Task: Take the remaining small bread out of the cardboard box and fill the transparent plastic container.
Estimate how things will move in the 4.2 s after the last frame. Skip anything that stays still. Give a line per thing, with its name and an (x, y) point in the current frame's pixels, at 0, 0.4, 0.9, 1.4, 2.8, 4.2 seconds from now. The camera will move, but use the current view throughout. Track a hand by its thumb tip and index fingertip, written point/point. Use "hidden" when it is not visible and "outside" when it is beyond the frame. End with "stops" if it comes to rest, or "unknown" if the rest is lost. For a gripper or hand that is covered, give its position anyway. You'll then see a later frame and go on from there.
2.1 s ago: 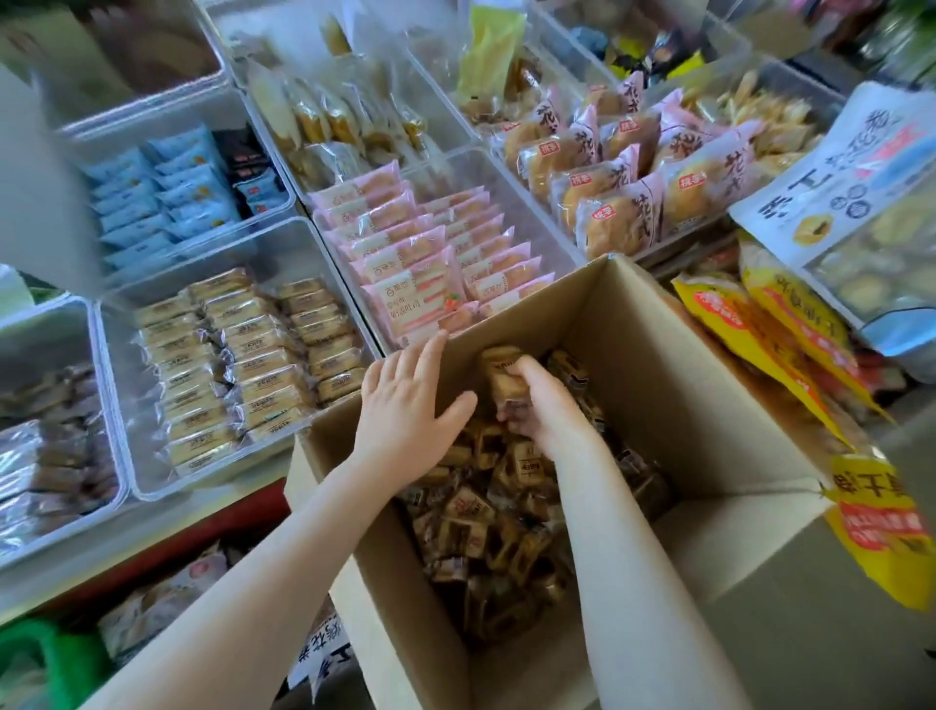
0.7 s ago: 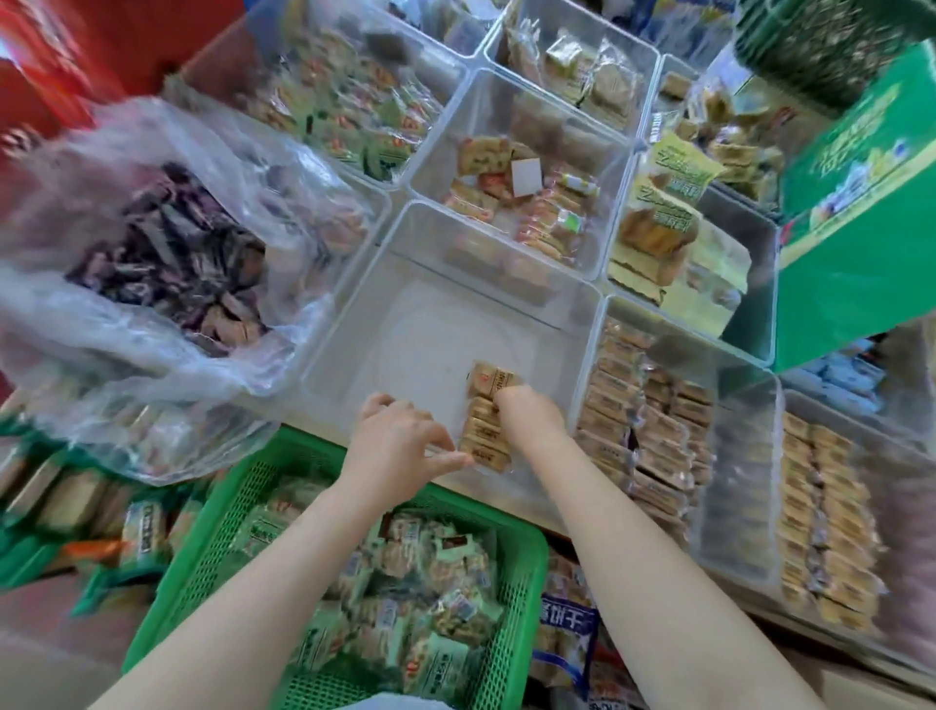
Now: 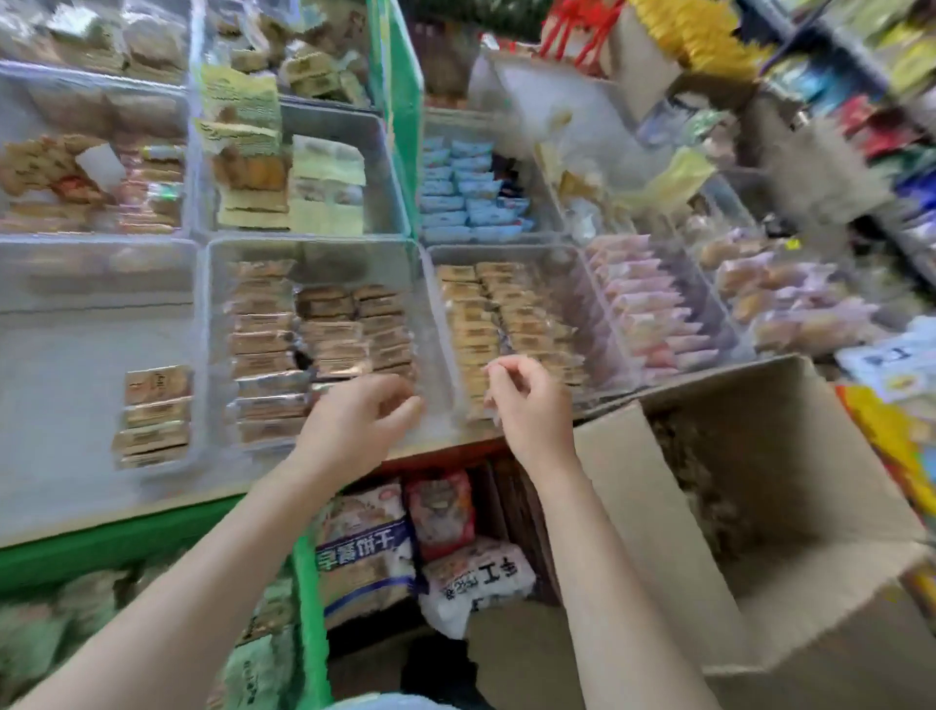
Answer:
small wrapped bread: hidden hidden hidden (683, 422) (170, 382) (184, 378)
open cardboard box: (739, 512) (853, 514) (851, 499) (824, 514) hidden hidden
left hand: (396, 399)/(394, 411) (700, 430)/(671, 377) (680, 425)/(671, 376) (707, 412)/(672, 385) (65, 407)/(83, 419) (125, 398)/(148, 372)
right hand: (478, 365)/(465, 377) (727, 447)/(714, 449) (634, 454)/(638, 471) (718, 436)/(700, 428) (170, 369)/(166, 365) (183, 371)/(175, 367)

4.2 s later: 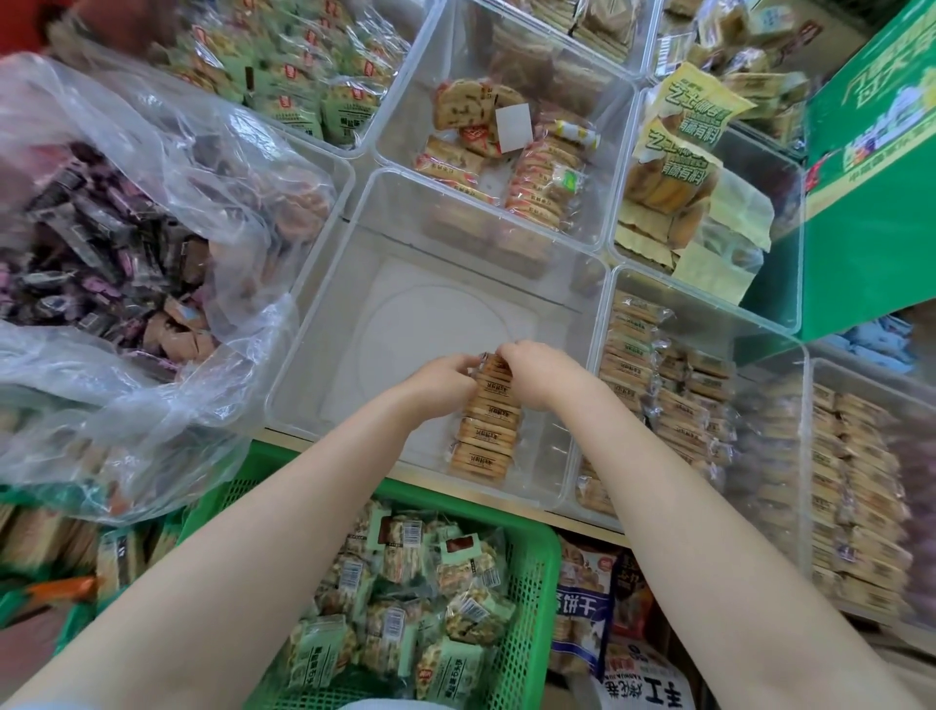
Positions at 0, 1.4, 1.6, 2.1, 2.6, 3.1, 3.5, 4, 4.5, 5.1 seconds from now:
small wrapped bread: (496, 370) hidden hidden hidden (500, 351) stops
small wrapped bread: hidden hidden hidden outside outside (529, 355) (502, 335) (540, 358) stops
left hand: (472, 386)/(486, 361) outside outside outside outside (477, 484)/(459, 469) (471, 472)/(461, 462) (687, 540)/(681, 539) outside outside
right hand: (518, 377)/(503, 363) outside outside/(913, 709) outside outside (551, 387)/(558, 363) (527, 380)/(500, 348) (803, 556)/(777, 550) outside outside

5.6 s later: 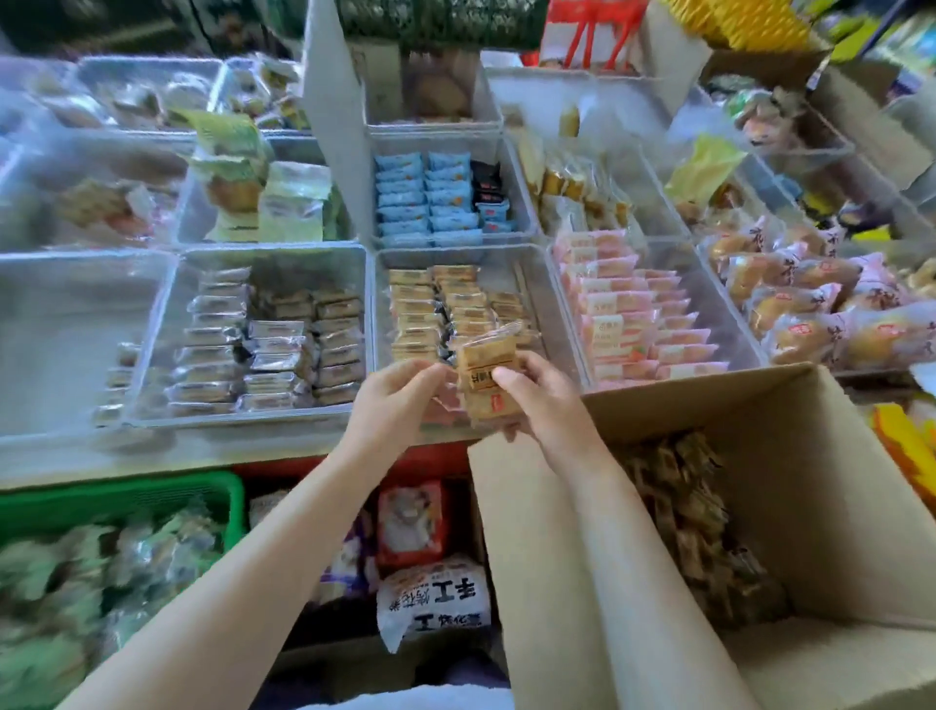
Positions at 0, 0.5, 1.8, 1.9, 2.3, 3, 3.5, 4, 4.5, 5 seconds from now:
small wrapped bread: (82, 332) (82, 332) (155, 344) (155, 345) (159, 357) (144, 351) hidden hidden hidden hidden
small wrapped bread: (488, 375) (158, 320) (173, 304) (183, 315) (196, 347) (163, 338) hidden hidden hidden hidden
open cardboard box: (709, 534) (709, 534) (709, 534) (709, 534) (709, 534) (709, 534) (709, 534) (665, 551) (686, 554) (671, 531)
left hand: (451, 374)/(463, 381) (7, 394)/(19, 400) (101, 341)/(122, 330) (105, 342)/(120, 333) (107, 346)/(121, 334) (92, 353)/(109, 339) (416, 390)/(429, 390) (598, 436)/(614, 371) (584, 430)/(599, 372) (616, 367)/(635, 383)
right hand: (506, 373)/(495, 365) (87, 332)/(89, 311) (105, 296)/(110, 286) (120, 305)/(124, 298) (136, 334)/(146, 334) (71, 328)/(84, 328) (518, 357)/(493, 358) (646, 464)/(639, 469) (548, 457)/(578, 458) (633, 393)/(636, 372)

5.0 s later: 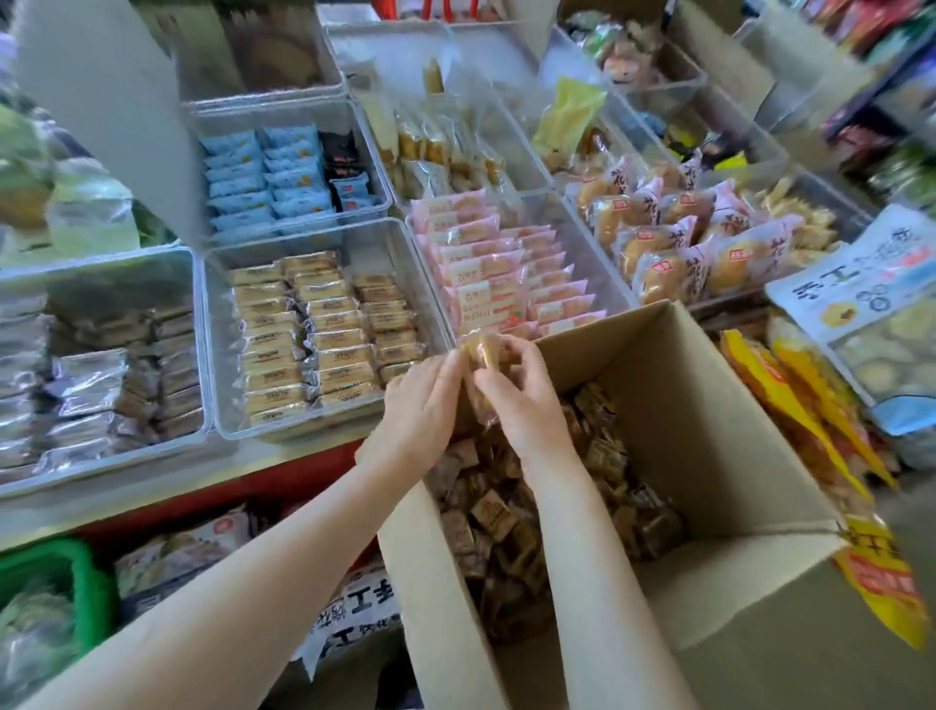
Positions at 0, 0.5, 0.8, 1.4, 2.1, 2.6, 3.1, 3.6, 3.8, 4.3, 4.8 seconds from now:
small wrapped bread: (484, 366) outside outside outside outside outside outside stops
open cardboard box: (607, 498) (607, 498) (607, 498) (607, 498) (607, 498) (607, 498) (607, 498) (607, 498) (590, 499) (618, 501) (577, 514)
left hand: (455, 346)/(487, 357) outside outside outside outside outside outside (367, 390)/(382, 356) (472, 388)/(464, 346) (462, 383)/(446, 364) (404, 335)/(435, 352)
right hand: (482, 369)/(486, 345) outside outside outside outside outside outside (494, 412)/(473, 408) (548, 420)/(542, 422) (471, 499)/(487, 485) (459, 324)/(434, 345)

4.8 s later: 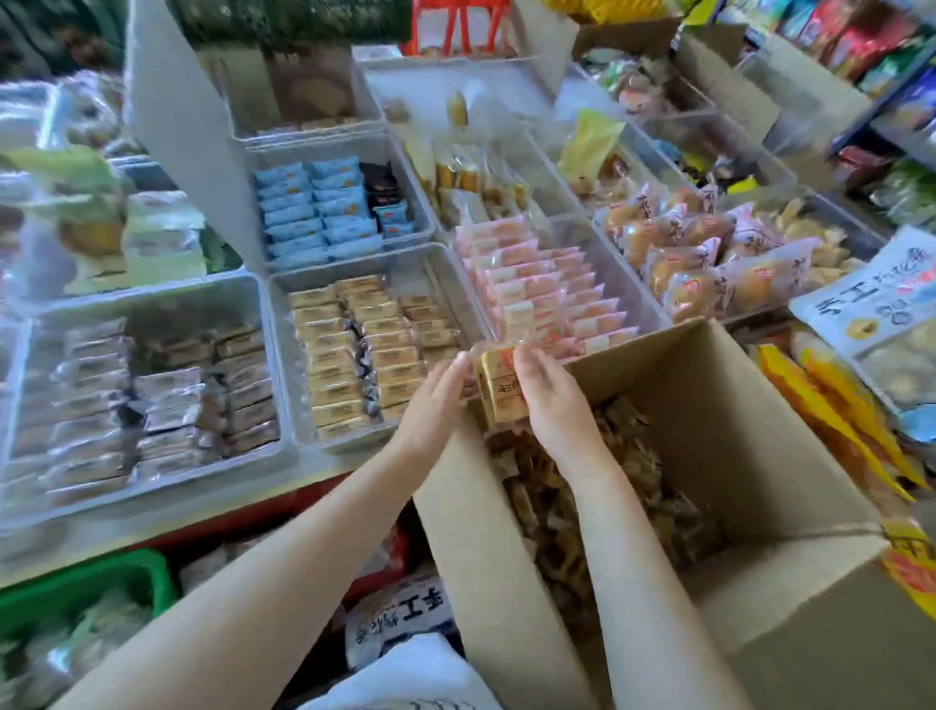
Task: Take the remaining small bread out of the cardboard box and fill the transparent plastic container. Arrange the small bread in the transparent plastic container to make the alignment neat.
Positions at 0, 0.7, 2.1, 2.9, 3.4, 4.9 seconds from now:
small wrapped bread: (502, 385) outside hidden hidden hidden outside
small wrapped bread: hidden hidden hidden hidden (426, 435) outside
open cardboard box: (643, 512) (643, 512) (621, 501) (670, 477) (628, 516) (628, 516)
left hand: (469, 353)/(493, 368) outside (490, 409)/(482, 363) (496, 408)/(486, 370) (427, 456)/(425, 418) outside
right hand: (526, 343)/(499, 362) outside (562, 440)/(553, 443) (515, 451)/(514, 461) (448, 411)/(414, 432) outside

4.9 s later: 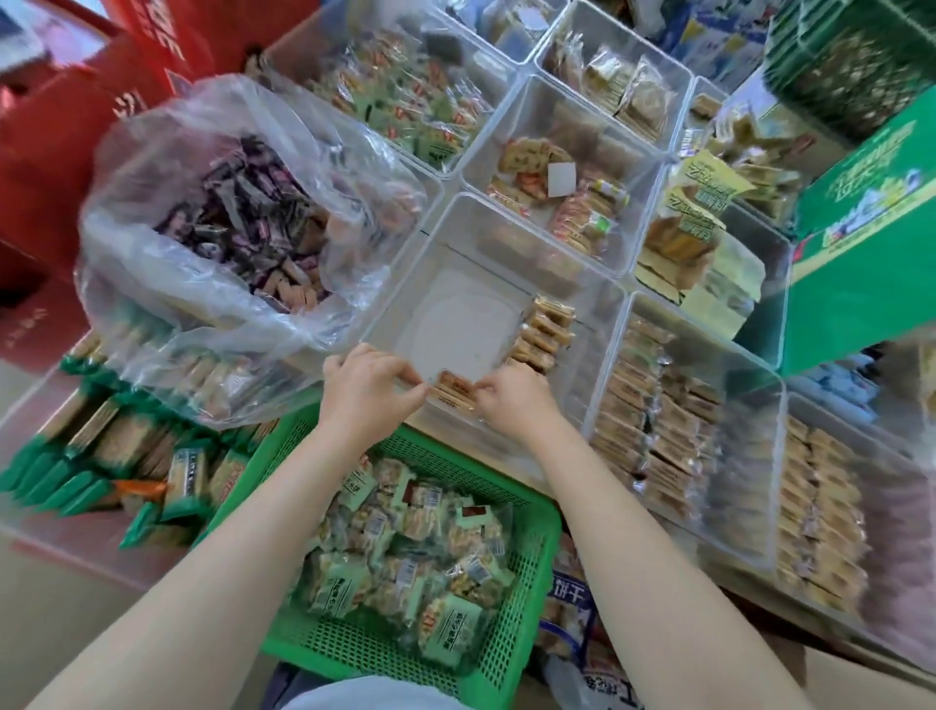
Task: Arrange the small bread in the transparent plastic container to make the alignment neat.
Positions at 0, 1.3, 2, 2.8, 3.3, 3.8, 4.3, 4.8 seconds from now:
small wrapped bread: hidden (827, 700) outside (482, 379) (462, 363) stops
open cardboard box: (870, 685) outside outside outside outside outside outside outside
left hand: (425, 377)/(419, 384) outside outside (497, 400)/(490, 365) (436, 388)/(428, 394) (547, 416)/(548, 422) outside outside
right hand: (486, 390)/(479, 403) outside outside (517, 387)/(509, 379) (481, 366)/(476, 358) (600, 405)/(583, 399) outside outside

